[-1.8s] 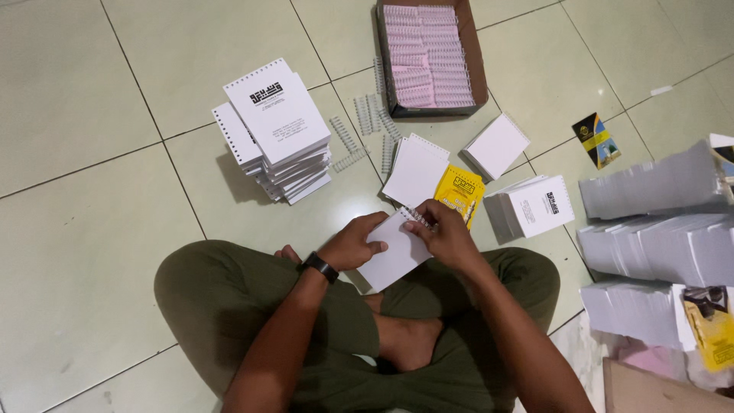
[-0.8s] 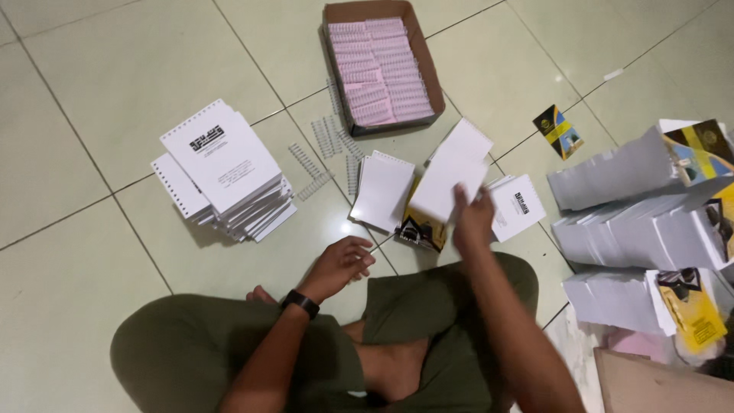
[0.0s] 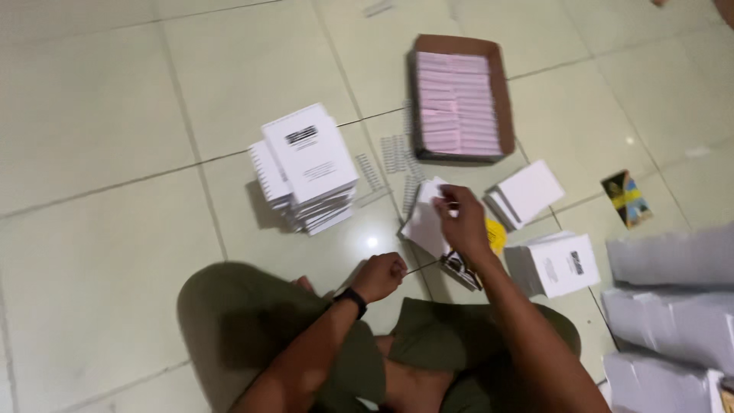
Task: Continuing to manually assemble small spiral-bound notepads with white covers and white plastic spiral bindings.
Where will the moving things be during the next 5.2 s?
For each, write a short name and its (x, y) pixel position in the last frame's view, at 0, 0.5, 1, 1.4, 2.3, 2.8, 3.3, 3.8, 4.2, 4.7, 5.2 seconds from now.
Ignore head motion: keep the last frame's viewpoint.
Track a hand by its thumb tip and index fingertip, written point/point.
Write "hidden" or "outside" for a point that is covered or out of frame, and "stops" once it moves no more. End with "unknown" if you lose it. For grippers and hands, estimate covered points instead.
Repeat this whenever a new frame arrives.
block of punched pages with logo: (310, 153) (305, 151) (350, 184) (405, 252) (397, 264) (393, 259) (396, 266) (379, 278) (381, 281) (391, 265) (401, 250)
yellow printed cover: (482, 243) (482, 243) (482, 243) (482, 243) (482, 243) (483, 244) (486, 244) (373, 249) (375, 250) (368, 261) hidden
blank white cover sheet: (425, 218) (425, 218) (425, 218) (425, 218) (425, 218) (425, 218) (425, 218) (425, 218) (438, 209) (397, 243) (400, 255)
left hand: (403, 272)/(403, 268) (390, 265)/(393, 266) (335, 214)/(360, 204) (390, 258)/(388, 242) (391, 262)/(390, 246) (388, 258)/(387, 244) (394, 264)/(392, 248) (371, 242)/(362, 233) (372, 241)/(365, 235) (368, 226)/(374, 234) (389, 257)/(374, 236)
right hand: (436, 199)/(442, 188) (330, 171)/(356, 163) (377, 208)/(385, 195) (410, 268)/(412, 260) (439, 285)/(454, 260) (473, 278)/(468, 271) (477, 264)/(471, 248) (416, 259)/(418, 234) (436, 244)/(428, 233) (416, 272)/(401, 260) (406, 266)/(412, 256)

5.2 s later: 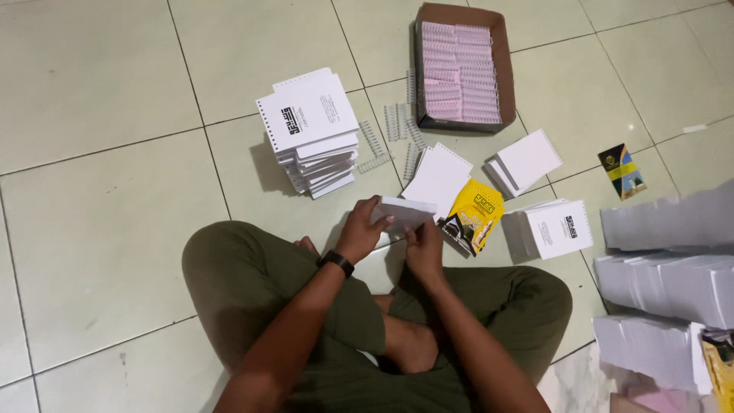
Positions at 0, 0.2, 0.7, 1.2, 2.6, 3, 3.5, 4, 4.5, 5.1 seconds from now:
block of punched pages with logo: (404, 212) (399, 213) (401, 215) (385, 215) (404, 246) (405, 251) (406, 253) (406, 255) stops
blank white cover sheet: (404, 216) (399, 217) (400, 219) (385, 215) (403, 247) (403, 252) (404, 255) (405, 256) stops
white spiral binding: (373, 163) (373, 163) (373, 163) (373, 163) (420, 210) (421, 217) (426, 219) (428, 222) (427, 225) (437, 241)
left hand: (393, 216)/(379, 199) (382, 223)/(383, 206) (382, 216)/(383, 208) (381, 214)/(372, 201) (409, 240)/(406, 223) (420, 244)/(401, 217) (418, 245)/(401, 215) (421, 246)/(404, 216) (424, 251)/(411, 217) (420, 253)/(413, 219)
right hand: (409, 229)/(415, 220) (403, 229)/(408, 230) (406, 229)/(411, 226) (393, 230)/(404, 205) (429, 220)/(427, 205) (428, 222)/(426, 210) (428, 225)/(427, 213) (430, 229)/(431, 216) (429, 238)/(430, 219) (418, 225)/(420, 217)

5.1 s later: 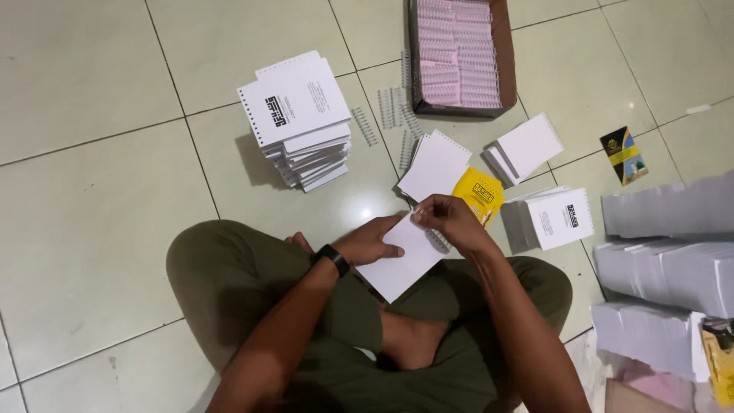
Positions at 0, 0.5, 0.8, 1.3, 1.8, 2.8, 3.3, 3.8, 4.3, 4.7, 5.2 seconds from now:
white spiral binding: (434, 235) (415, 211) (415, 209) (419, 207) (419, 210) (423, 214) stops
left hand: (415, 252)/(407, 214) (415, 246)/(407, 211) (414, 243)/(405, 208) (413, 240)/(404, 204) (416, 245)/(406, 206) (411, 246)/(406, 209) (406, 238)/(408, 217) (412, 240)/(406, 206) (415, 247)/(409, 209) stops
right hand: (413, 221)/(415, 212) (413, 210)/(414, 209) (411, 212)/(415, 208) (421, 210)/(423, 214) (416, 218)/(426, 213) (433, 229)/(440, 229) (435, 224)/(443, 222) (442, 223)/(446, 226) (438, 229)/(440, 231) (429, 231)/(435, 230) (426, 223)/(430, 211)

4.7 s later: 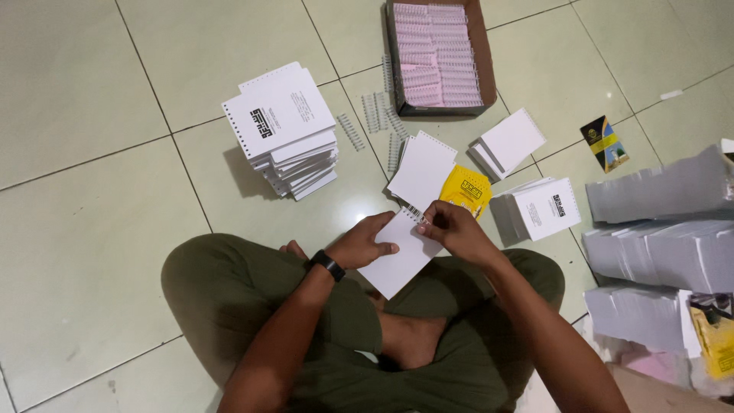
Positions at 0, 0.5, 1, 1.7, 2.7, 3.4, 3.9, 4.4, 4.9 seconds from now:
block of punched pages with logo: (398, 255) (399, 255) (398, 255) (398, 255) (393, 249) (389, 246) (524, 143) (512, 137) (510, 139)
blank white cover sheet: (398, 255) (399, 255) (398, 255) (398, 255) (393, 249) (389, 246) (524, 143) (512, 137) (510, 139)
left hand: (408, 246)/(399, 210) (407, 246)/(398, 210) (406, 247)/(400, 210) (405, 248)/(401, 213) (402, 247)/(396, 209) (395, 240)/(396, 217) (402, 218)/(397, 212) (398, 217)/(396, 206) (386, 213)/(383, 205)
right hand: (419, 229)/(424, 228) (415, 222)/(419, 210) (413, 230)/(417, 223) (416, 236)/(422, 231) (410, 221)/(417, 217) (420, 227)/(428, 209) (540, 147)/(550, 146) (502, 139)/(527, 126) (287, 110)/(261, 75)

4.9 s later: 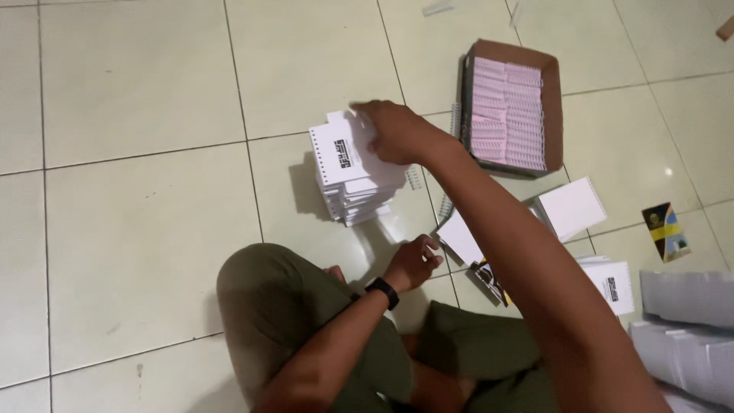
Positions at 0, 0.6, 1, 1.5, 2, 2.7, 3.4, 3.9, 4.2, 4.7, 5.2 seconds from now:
block of punched pages with logo: (353, 150) (365, 149) (449, 248) (430, 256) (435, 259) (436, 259) (432, 277) (413, 281) (414, 283) (406, 288) (439, 253)
yellow printed cover: (487, 279) (487, 279) (487, 279) (487, 279) (487, 279) (516, 257) (462, 254) (406, 241) (414, 244) (403, 233) hidden
blank white cover sheet: (458, 237) (458, 237) (458, 237) (458, 237) (458, 237) (458, 237) (458, 237) (477, 218) (483, 216) (433, 253) (438, 256)
left hand: (437, 257)/(435, 248) (438, 253)/(436, 241) (428, 254)/(430, 232) (412, 259)/(416, 244) (428, 264)/(423, 251) (433, 255)/(431, 243) (435, 252)/(438, 245) (401, 237)/(395, 224) (409, 240)/(405, 232) (420, 244)/(412, 227) (432, 265)/(424, 233)
right hand: (373, 145)/(356, 109) (383, 157)/(384, 118) (444, 264)/(460, 246) (436, 270)/(438, 264) (438, 279)/(443, 274) (508, 296)/(502, 275) (475, 291)/(459, 275) (455, 258)/(467, 228) (477, 252)/(472, 238) (429, 295)/(425, 277) (441, 270)/(450, 269)

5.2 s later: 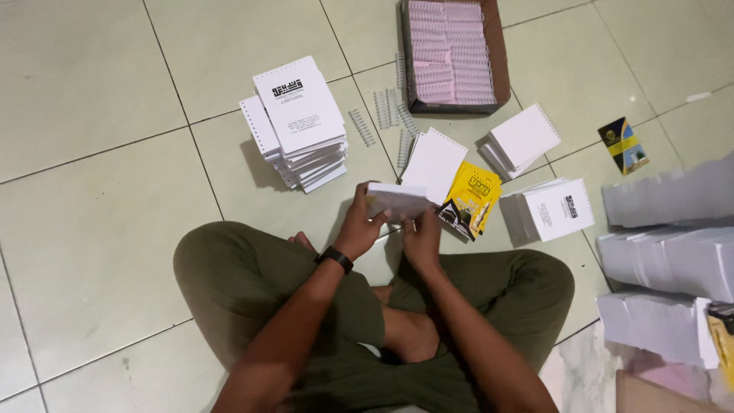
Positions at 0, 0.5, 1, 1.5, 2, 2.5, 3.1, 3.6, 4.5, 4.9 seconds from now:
block of punched pages with logo: (398, 201) (401, 208) (399, 204) (398, 215) (376, 212) (360, 203) (356, 203) (357, 200) (352, 199) (351, 196)
blank white cover sheet: (398, 204) (401, 211) (399, 207) (398, 214) (376, 212) (359, 203) (356, 203) (357, 199) (351, 199) (350, 195)
white spiral binding: (405, 148) (405, 148) (405, 148) (405, 148) (403, 143) (412, 157) (396, 237) (393, 225) (381, 206) (383, 212)
left hand: (390, 212)/(378, 183) (383, 215)/(384, 202) (380, 208)/(376, 199) (393, 213)/(376, 194) (376, 203)/(356, 189) (351, 198)/(334, 185) (350, 198)/(336, 184) stops
right hand: (403, 217)/(412, 215) (404, 221)/(411, 217) (402, 218)/(409, 216) (396, 232)/(404, 224) (401, 144)/(404, 141) (402, 155)/(416, 138) (404, 247)/(423, 229) (409, 238)/(408, 221) (390, 216)/(391, 212) (392, 214)/(398, 209)

